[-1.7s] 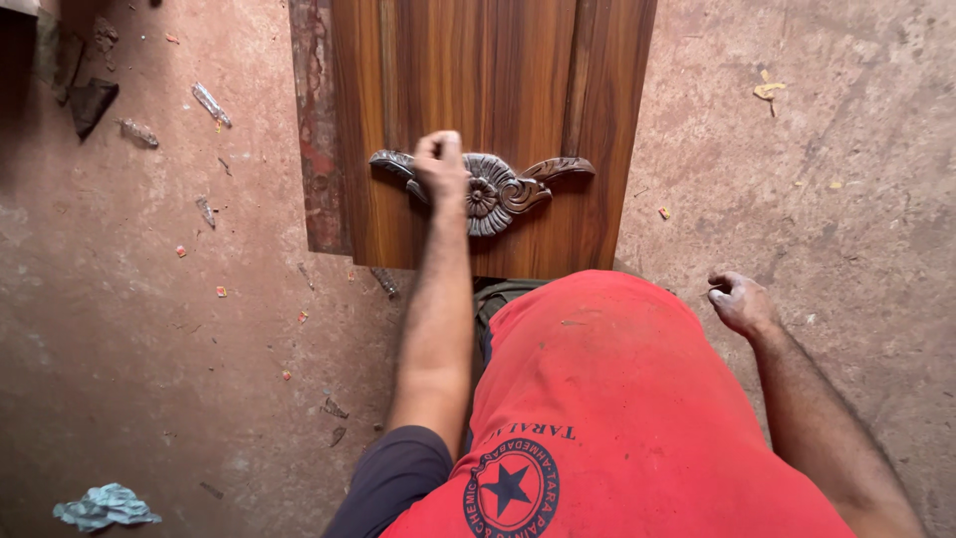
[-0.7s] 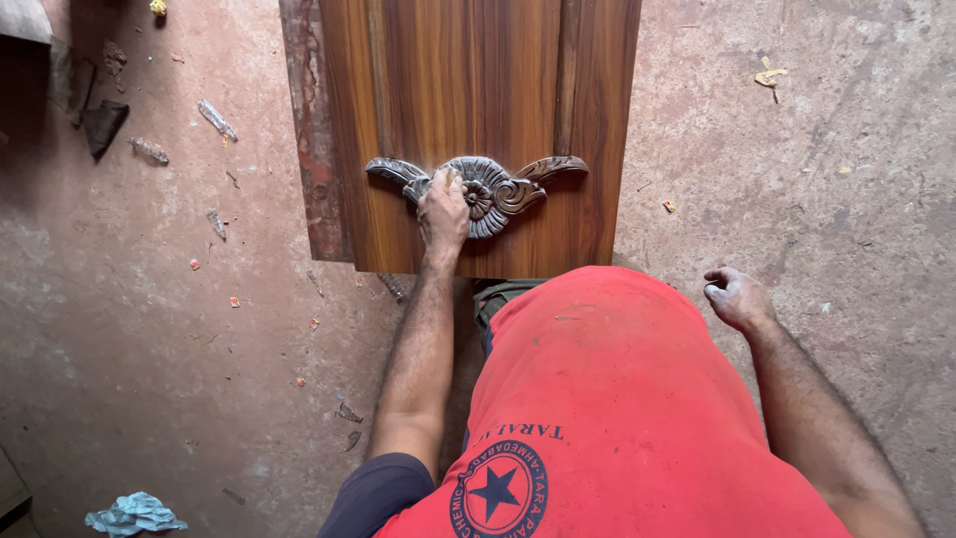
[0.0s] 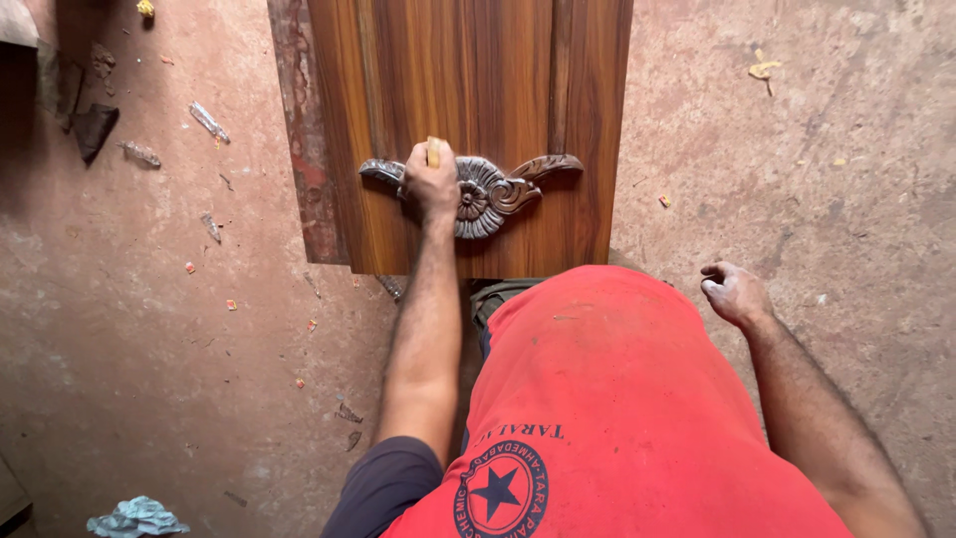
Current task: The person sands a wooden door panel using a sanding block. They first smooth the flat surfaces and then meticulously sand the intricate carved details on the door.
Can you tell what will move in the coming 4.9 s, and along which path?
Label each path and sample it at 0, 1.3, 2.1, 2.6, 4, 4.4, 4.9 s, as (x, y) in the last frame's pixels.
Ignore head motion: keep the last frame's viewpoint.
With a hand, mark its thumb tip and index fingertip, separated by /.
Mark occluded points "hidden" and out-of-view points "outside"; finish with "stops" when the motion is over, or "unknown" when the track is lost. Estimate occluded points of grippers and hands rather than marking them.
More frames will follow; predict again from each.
small folded tan sandpaper: (433, 152) (480, 199) (493, 218) (485, 203) (448, 189) (439, 192) (428, 197)
left hand: (443, 148)/(447, 164) (486, 197)/(479, 201) (499, 219)/(495, 210) (488, 198)/(486, 203) (453, 194)/(447, 197) (462, 206)/(455, 219) (454, 197)/(443, 204)
right hand: (707, 284)/(706, 271) (703, 276)/(702, 263) (704, 277)/(703, 265) (712, 276)/(712, 263) (703, 261)/(702, 249) (714, 271)/(714, 261) (705, 260)/(703, 248)

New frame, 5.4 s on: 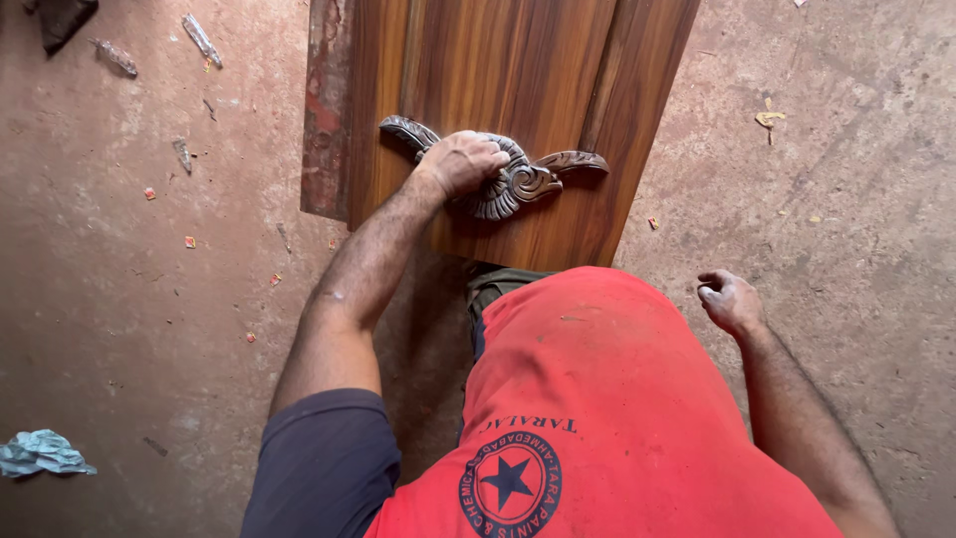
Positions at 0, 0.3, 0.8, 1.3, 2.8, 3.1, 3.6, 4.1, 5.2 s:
small folded tan sandpaper: (457, 195) (461, 211) (467, 237) (486, 169) (492, 190) (480, 165) (485, 167) (475, 169) (478, 193)
left hand: (495, 165)/(500, 169) (486, 165)/(490, 165) (473, 210)/(469, 214) (492, 177)/(488, 177) (484, 211)/(493, 186) (471, 194)/(480, 178) (466, 192)/(484, 166) (479, 198)/(482, 168) (482, 201)/(489, 188)

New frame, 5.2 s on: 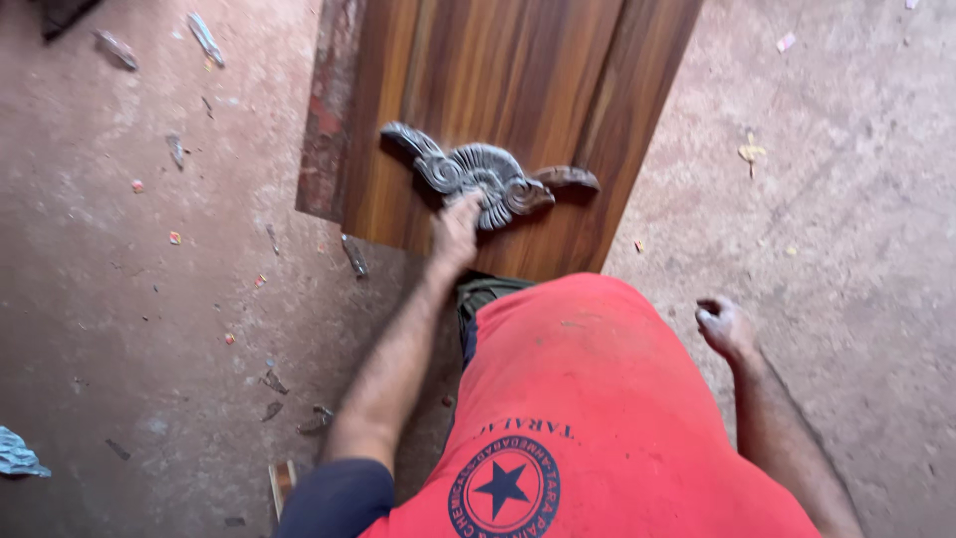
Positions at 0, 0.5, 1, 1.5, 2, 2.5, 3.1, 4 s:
small folded tan sandpaper: (475, 196) (479, 186) (477, 173) (551, 248) (562, 222) (596, 178) (583, 168) (555, 161)
left hand: (478, 203)/(486, 191) (481, 211)/(483, 180) (463, 198)/(478, 165) (538, 254)/(540, 247) (536, 254)/(513, 232) (404, 282)/(397, 270) (321, 257)/(315, 253) (316, 241)/(312, 238)
right hand: (697, 308)/(696, 299) (695, 304)/(694, 294) (698, 317)/(698, 307) (645, 281)/(634, 254) (582, 245)/(555, 222) (587, 199)/(586, 166) (572, 195)/(582, 166) (563, 181)/(546, 160)

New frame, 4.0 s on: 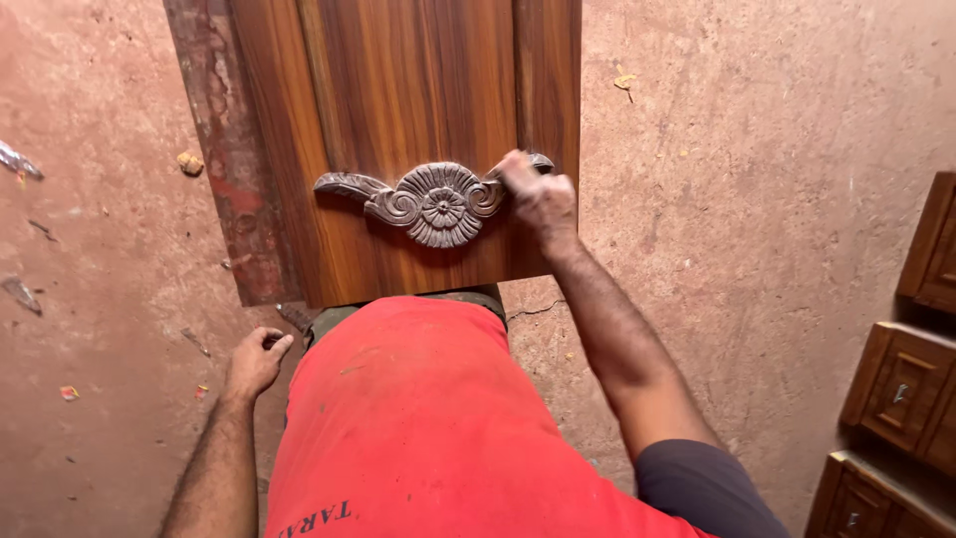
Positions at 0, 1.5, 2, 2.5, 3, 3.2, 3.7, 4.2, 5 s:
small folded tan sandpaper: (512, 164) (453, 209) (522, 172) (513, 157) (539, 169) (566, 156) (541, 154) (502, 182) (520, 177)
left hand: (288, 337)/(280, 335) (446, 221)/(459, 213) (529, 185)/(517, 169) (523, 174)/(509, 164) (558, 166)/(542, 170) (566, 171)/(541, 159) (555, 169)/(536, 153) (497, 181)/(503, 186) (526, 184)/(521, 173)
right hand: (527, 181)/(503, 166) (452, 262)/(470, 212) (545, 335)/(573, 298) (554, 323)/(586, 292) (541, 338)/(573, 303) (541, 342)/(573, 307) (549, 334)/(577, 301) (550, 324)/(578, 289) (551, 333)/(577, 298)

